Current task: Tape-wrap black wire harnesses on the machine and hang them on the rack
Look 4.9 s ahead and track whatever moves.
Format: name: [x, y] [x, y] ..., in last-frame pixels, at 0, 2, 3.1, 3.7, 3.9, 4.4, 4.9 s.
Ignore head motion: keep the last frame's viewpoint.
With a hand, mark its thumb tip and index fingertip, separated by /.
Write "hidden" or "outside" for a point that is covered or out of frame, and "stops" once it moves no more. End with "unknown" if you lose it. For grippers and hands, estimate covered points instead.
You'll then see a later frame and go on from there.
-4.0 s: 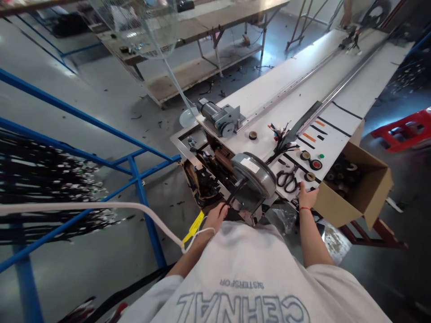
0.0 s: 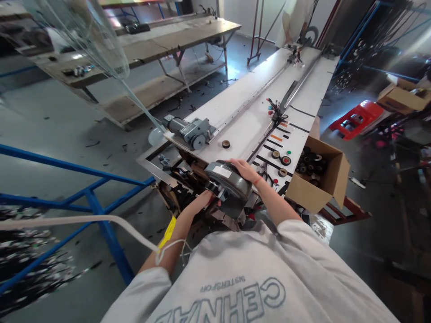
black wire harness: [213, 191] [225, 200] [212, 217] [213, 193] [216, 190] [217, 190] [217, 195]
left hand: [218, 189]/[219, 200] [230, 191]/[230, 202] [214, 227]/[208, 232] [208, 194]/[210, 202] [210, 197]/[213, 202] [212, 198]/[215, 202] [211, 200]/[214, 207]
right hand: [229, 162]/[230, 172] [256, 171]/[252, 173] [283, 157]/[288, 154] [221, 201]/[218, 196] [219, 194]/[221, 192] [218, 195]/[221, 192] [219, 198]/[222, 194]

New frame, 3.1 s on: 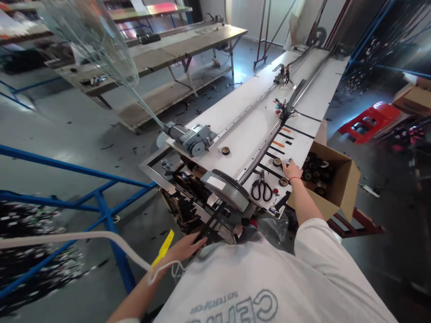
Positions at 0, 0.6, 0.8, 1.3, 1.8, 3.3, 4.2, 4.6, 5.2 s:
black wire harness: [207, 228] [209, 202] [213, 199] [213, 200] [214, 204] [220, 206] [216, 205] [206, 205] [210, 210]
left hand: [209, 239]/[203, 243] [203, 204]/[206, 212] [205, 207]/[209, 213] [207, 208]/[211, 212] [206, 210]/[209, 218] [216, 202]/[216, 201] [216, 202]/[214, 207] [204, 204]/[201, 204] [211, 216]/[212, 213]
right hand: [285, 164]/[291, 160] [218, 211]/[215, 205] [216, 203]/[219, 201] [215, 204]/[219, 201] [216, 207]/[220, 203] [229, 231]/[225, 232] [213, 206]/[218, 208] [216, 202]/[219, 207] [204, 205]/[209, 210]

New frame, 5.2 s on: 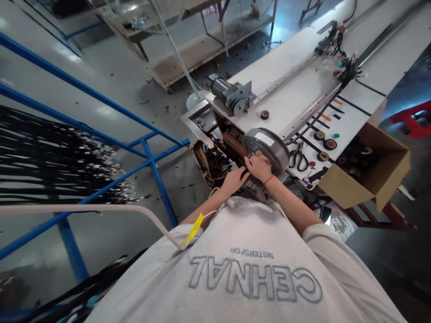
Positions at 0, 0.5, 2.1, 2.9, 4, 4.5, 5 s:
black wire harness: [248, 169] [243, 175] hidden [245, 178] [244, 172] [243, 174] [242, 175]
left hand: [248, 174]/[247, 173] [242, 180]/[239, 188] unknown
right hand: [245, 162]/[247, 168] [314, 162]/[324, 169] stops

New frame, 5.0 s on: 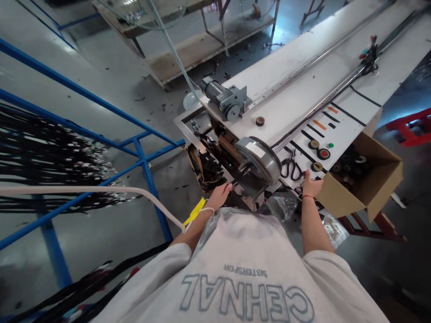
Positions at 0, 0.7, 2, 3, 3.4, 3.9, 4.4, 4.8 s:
black wire harness: [233, 183] [224, 188] [230, 188] [228, 191] [236, 181] [236, 182] [231, 187] [236, 182]
left hand: [232, 185]/[231, 193] [220, 192]/[220, 200] [229, 190]/[230, 196] [225, 193]/[226, 202] [236, 180]/[236, 191] [237, 188]/[233, 198] [230, 193]/[227, 199] [235, 188]/[231, 196]

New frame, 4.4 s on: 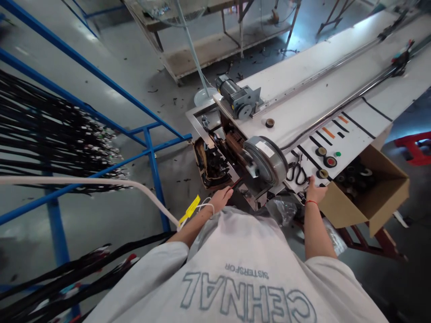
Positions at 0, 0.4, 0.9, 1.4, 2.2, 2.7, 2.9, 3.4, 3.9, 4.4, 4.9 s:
black-handled scissors: [296, 170] [296, 170] [296, 170] [296, 170] [296, 170] [296, 170] [291, 169] [247, 179] [296, 171] [298, 174] [298, 174]
black wire harness: [236, 185] [241, 181] [237, 184] [242, 180] [244, 176] [249, 175] [244, 161] [240, 158] [243, 152] [222, 174] [232, 187]
left hand: [234, 190]/[230, 197] [239, 186]/[235, 193] [233, 187]/[232, 194] [240, 182]/[239, 189] [245, 175]/[244, 182] [257, 171]/[252, 177] [252, 166]/[245, 165] [242, 158]/[239, 157] [237, 160]/[242, 147] [200, 182]/[210, 179] [218, 179]/[220, 180]
right hand: [311, 177]/[322, 185] [313, 177]/[323, 185] [312, 177]/[322, 185] [314, 177]/[323, 185] [297, 139]/[298, 142] [284, 155]/[277, 160] [293, 181]/[298, 177] [248, 173]/[241, 194] [296, 172]/[299, 179] [246, 151]/[248, 159] [220, 187]/[228, 195]

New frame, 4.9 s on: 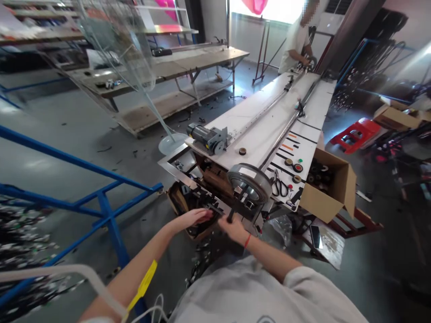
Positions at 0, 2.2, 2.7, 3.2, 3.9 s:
black wire harness: [228, 218] [200, 292] hidden hidden hidden
left hand: [211, 216]/[212, 216] [210, 272]/[212, 282] unknown

